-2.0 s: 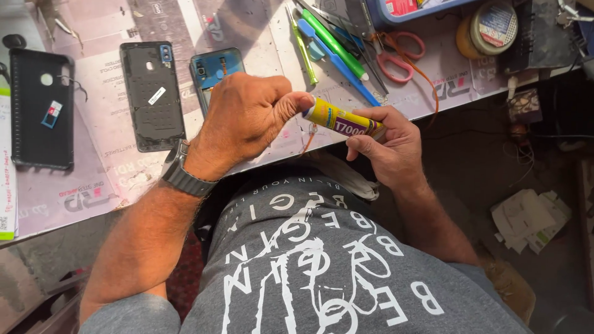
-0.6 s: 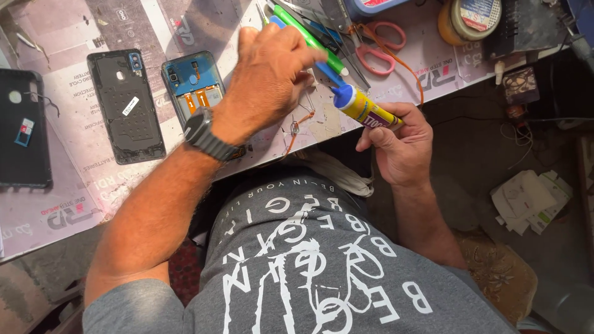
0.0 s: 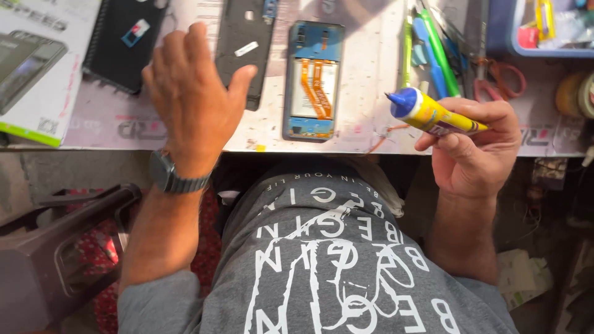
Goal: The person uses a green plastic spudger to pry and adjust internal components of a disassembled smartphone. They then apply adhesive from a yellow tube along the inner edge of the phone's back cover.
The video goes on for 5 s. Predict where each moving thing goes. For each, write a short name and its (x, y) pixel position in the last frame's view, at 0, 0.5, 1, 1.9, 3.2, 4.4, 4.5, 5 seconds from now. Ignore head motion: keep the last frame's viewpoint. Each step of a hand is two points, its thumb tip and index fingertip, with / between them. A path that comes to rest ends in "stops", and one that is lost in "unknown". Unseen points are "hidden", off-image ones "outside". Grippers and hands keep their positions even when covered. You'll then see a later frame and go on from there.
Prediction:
yellow T7000 adhesive tube: (434, 116) (446, 83) (430, 108) (284, 120) (346, 114) (325, 103) (324, 103) (316, 106)
black phone back cover: (245, 46) (191, 56) (207, 55) (180, 66) (256, 89) (246, 77) stops
opened blue smartphone: (313, 82) (313, 82) (307, 73) (284, 45) stops
left hand: (249, 74)/(203, 32) (295, 106)/(266, 46) (306, 140)/(301, 93) (171, 68)/(170, 50) (245, 90)/(237, 77) (235, 86)/(235, 66) stops
right hand: (455, 140)/(464, 116) (462, 105)/(469, 87) (455, 112)/(468, 80) (303, 120)/(302, 98) (358, 114)/(370, 93) (336, 101)/(345, 78) (336, 102)/(344, 80) (325, 107)/(334, 85)

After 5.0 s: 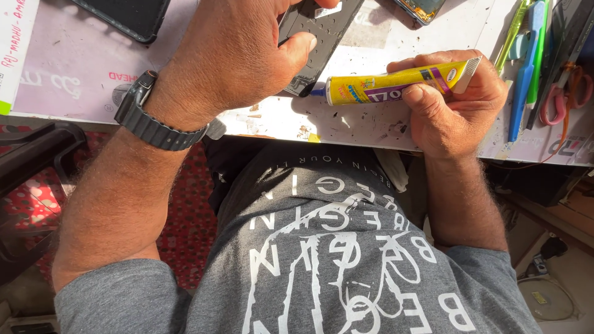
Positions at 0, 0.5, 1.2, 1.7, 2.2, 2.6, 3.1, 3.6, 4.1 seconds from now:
yellow T7000 adhesive tube: (396, 84) (430, 88) (398, 90) (393, 83) (395, 82) (390, 82) (386, 83) (386, 81) (401, 83)
black phone back cover: (317, 25) (303, 11) outside outside outside outside outside outside outside
left hand: (303, 34)/(318, 7) (289, 16)/(267, 26) outside outside outside outside outside outside outside
right hand: (413, 91)/(426, 64) (456, 92)/(473, 64) (417, 106)/(439, 79) (414, 97)/(432, 73) (415, 95)/(434, 72) (410, 94)/(429, 71) (406, 97)/(422, 73) (407, 93)/(423, 69) (416, 94)/(435, 74)

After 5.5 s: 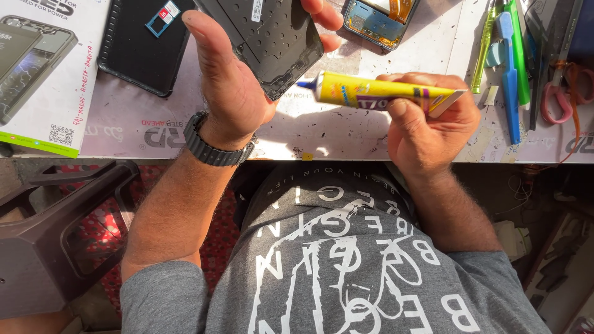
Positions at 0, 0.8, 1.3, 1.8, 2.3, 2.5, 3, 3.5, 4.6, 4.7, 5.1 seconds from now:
yellow T7000 adhesive tube: (382, 94) (399, 84) (393, 85) (395, 80) (401, 76) (392, 80) (399, 76) (394, 79) (394, 72) (393, 68) (396, 85)
black phone back cover: (265, 26) (269, 22) (266, 18) (260, 8) (257, 1) outside outside outside (274, 1) stops
left hand: (181, 33)/(305, 23) (182, 36)/(306, 21) (177, 38)/(301, 14) (176, 32)/(302, 8) (185, 34)/(301, 4) (180, 27)/(300, 2) (190, 27)/(303, 1) (193, 24)/(305, 3) outside stops
right hand: (398, 103)/(414, 86) (413, 92)/(432, 73) (410, 93)/(428, 76) (412, 91)/(429, 72) (417, 87)/(438, 68) (409, 92)/(428, 71) (414, 86)/(432, 69) (411, 91)/(427, 71) (404, 82)/(425, 64) (403, 80)/(424, 59) (406, 95)/(424, 79)

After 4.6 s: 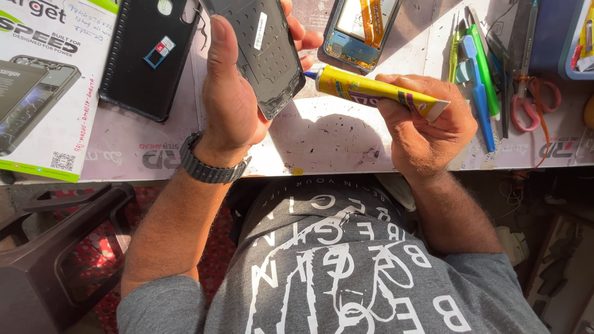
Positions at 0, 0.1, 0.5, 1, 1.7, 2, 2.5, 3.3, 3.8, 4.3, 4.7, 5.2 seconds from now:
yellow T7000 adhesive tube: (376, 91) (374, 87) (378, 103) (374, 84) (379, 73) (381, 76) (381, 61) (385, 41) (389, 34) (390, 31) (398, 16) (397, 18)
black phone back cover: (259, 37) (258, 38) (259, 39) (262, 41) (267, 37) (268, 36) (268, 35) (269, 28) (272, 26) (278, 31) stops
left hand: (208, 35)/(284, 32) (210, 36)/(285, 33) (210, 37)/(286, 34) (222, 35)/(289, 38) (228, 29)/(284, 29) (229, 30)/(291, 21) (236, 26)/(297, 25) (236, 17)/(294, 15) (243, 16)/(304, 24) (246, 17)/(308, 22) (253, 16)/(310, 18) (254, 18)/(311, 20)
right hand: (386, 100)/(403, 84) (385, 98)/(402, 80) (389, 112)/(404, 97) (386, 93)/(401, 75) (391, 84)/(408, 65) (389, 88)/(410, 67) (391, 71)/(412, 49) (395, 53)/(416, 32) (396, 50)/(419, 24) (396, 45)/(420, 19) (403, 33)/(428, 6) (403, 34)/(428, 6)

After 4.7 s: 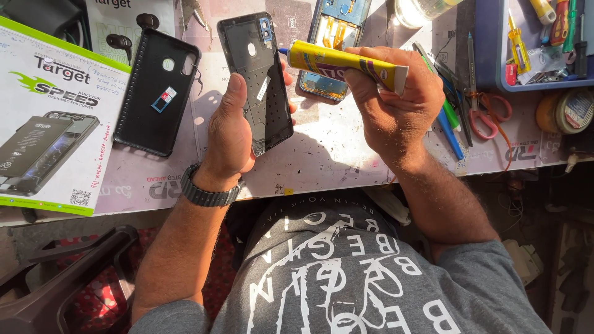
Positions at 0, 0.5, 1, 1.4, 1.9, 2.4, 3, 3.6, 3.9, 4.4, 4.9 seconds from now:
yellow T7000 adhesive tube: (343, 64) (342, 66) (345, 62) (344, 53) (350, 58) (349, 39) stops
black phone back cover: (258, 83) (257, 85) (261, 87) (260, 86) (262, 88) stops
left hand: (233, 77)/(280, 72) (233, 78)/(281, 74) (235, 79)/(282, 74) (235, 79)/(281, 76) (236, 80)/(282, 78) (239, 80)/(287, 80) stops
right hand: (350, 76)/(364, 55) (349, 76)/(362, 55) (350, 69)/(363, 50) (350, 61)/(366, 41) (355, 66)/(370, 47) (359, 51)/(373, 30) (361, 47)/(376, 26) (356, 50)/(371, 30) stops

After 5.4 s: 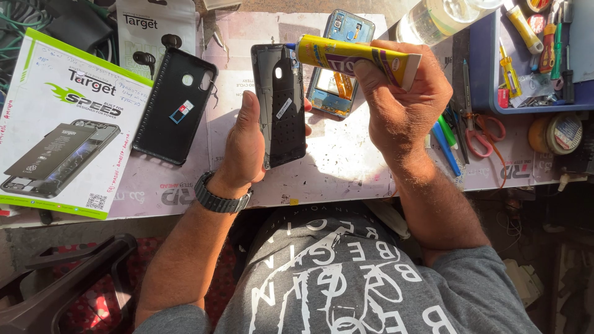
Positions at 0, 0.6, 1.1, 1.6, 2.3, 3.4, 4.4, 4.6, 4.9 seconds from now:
yellow T7000 adhesive tube: (355, 58) (352, 59) (336, 60) (346, 61) (341, 65) (337, 87) (334, 94) (330, 120) (332, 109)
left hand: (245, 95)/(299, 95) (242, 98)/(301, 96) (241, 97)/(301, 95) (243, 99)/(304, 98) (244, 100)/(306, 102) (235, 100)/(306, 104) (233, 101)/(302, 104) (232, 105)/(302, 107) (231, 103)/(305, 111)
right hand: (362, 65)/(374, 50) (362, 69)/(373, 54) (352, 71)/(361, 52) (358, 69)/(368, 52) (353, 75)/(364, 59) (346, 95)/(356, 80) (345, 98)/(355, 87) (341, 125)/(351, 108) (342, 112)/(352, 102)

